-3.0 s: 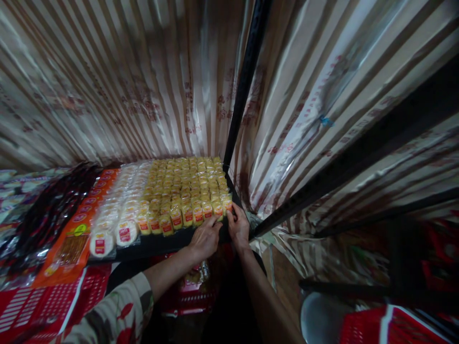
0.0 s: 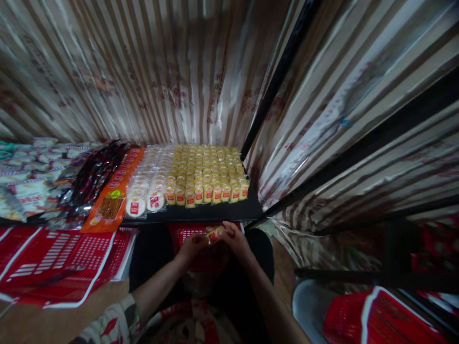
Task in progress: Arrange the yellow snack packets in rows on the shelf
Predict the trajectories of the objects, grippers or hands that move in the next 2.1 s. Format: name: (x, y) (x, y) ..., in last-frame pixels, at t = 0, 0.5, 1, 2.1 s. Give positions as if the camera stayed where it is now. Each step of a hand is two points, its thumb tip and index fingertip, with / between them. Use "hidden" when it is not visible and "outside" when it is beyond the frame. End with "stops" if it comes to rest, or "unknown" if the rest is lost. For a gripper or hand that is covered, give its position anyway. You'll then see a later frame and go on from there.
yellow snack packet: (216, 234) (235, 229) (241, 196) (250, 146)
left hand: (209, 242)/(206, 239) (229, 238)/(225, 234) (242, 194)/(243, 189) (250, 150)/(250, 148)
right hand: (220, 230)/(223, 222) (235, 229)/(231, 223) (252, 198)/(251, 187) (251, 179)/(249, 176)

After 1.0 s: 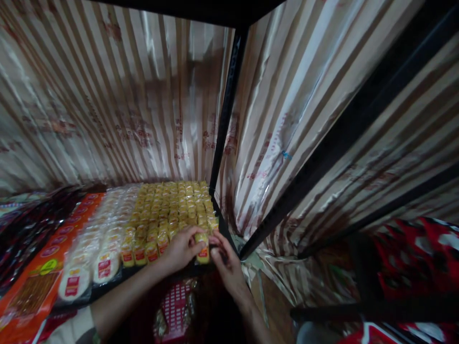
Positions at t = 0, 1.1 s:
yellow snack packet: (202, 247) (213, 181)
left hand: (202, 245)/(205, 237) (214, 185)/(215, 183)
right hand: (212, 250)/(212, 232) (216, 219)/(215, 213)

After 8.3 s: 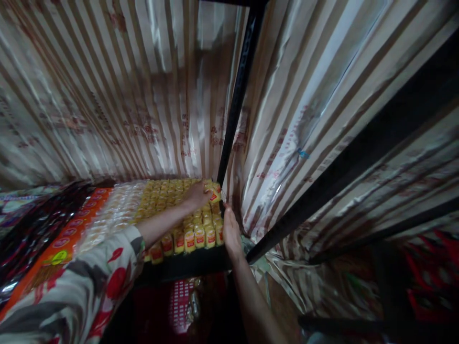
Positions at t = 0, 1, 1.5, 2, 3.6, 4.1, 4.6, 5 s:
yellow snack packet: hidden hidden hidden hidden hidden hidden (185, 303) (201, 277)
left hand: (211, 193)/(211, 185) (222, 189)/(222, 189) (221, 188)/(221, 188) (224, 192)/(226, 192) unknown
right hand: (230, 209)/(225, 204) (226, 193)/(221, 196) unknown

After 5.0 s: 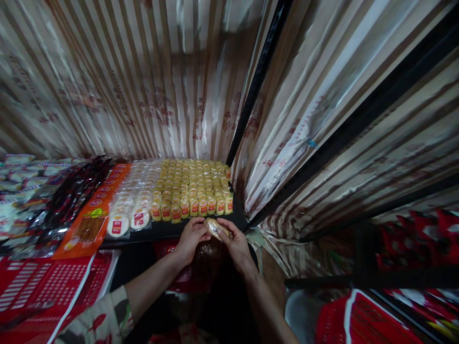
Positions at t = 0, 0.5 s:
yellow snack packet: (217, 228) (223, 215)
left hand: (210, 225)/(205, 222) (217, 217)/(214, 209)
right hand: (217, 229)/(218, 221) (233, 213)/(227, 213)

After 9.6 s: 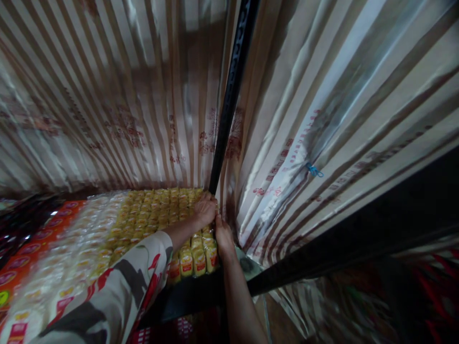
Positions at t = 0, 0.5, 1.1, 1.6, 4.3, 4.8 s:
yellow snack packet: (214, 210) (214, 211) (216, 212) (216, 211) (207, 220) (207, 220)
left hand: (216, 210)/(215, 207) (214, 207)/(216, 209) (216, 209)/(218, 210) (216, 211)/(218, 209) outside/(158, 338) outside/(152, 341)
right hand: (218, 213)/(210, 217) (217, 214)/(210, 216) (219, 214)/(211, 219) (218, 214)/(212, 219) outside outside

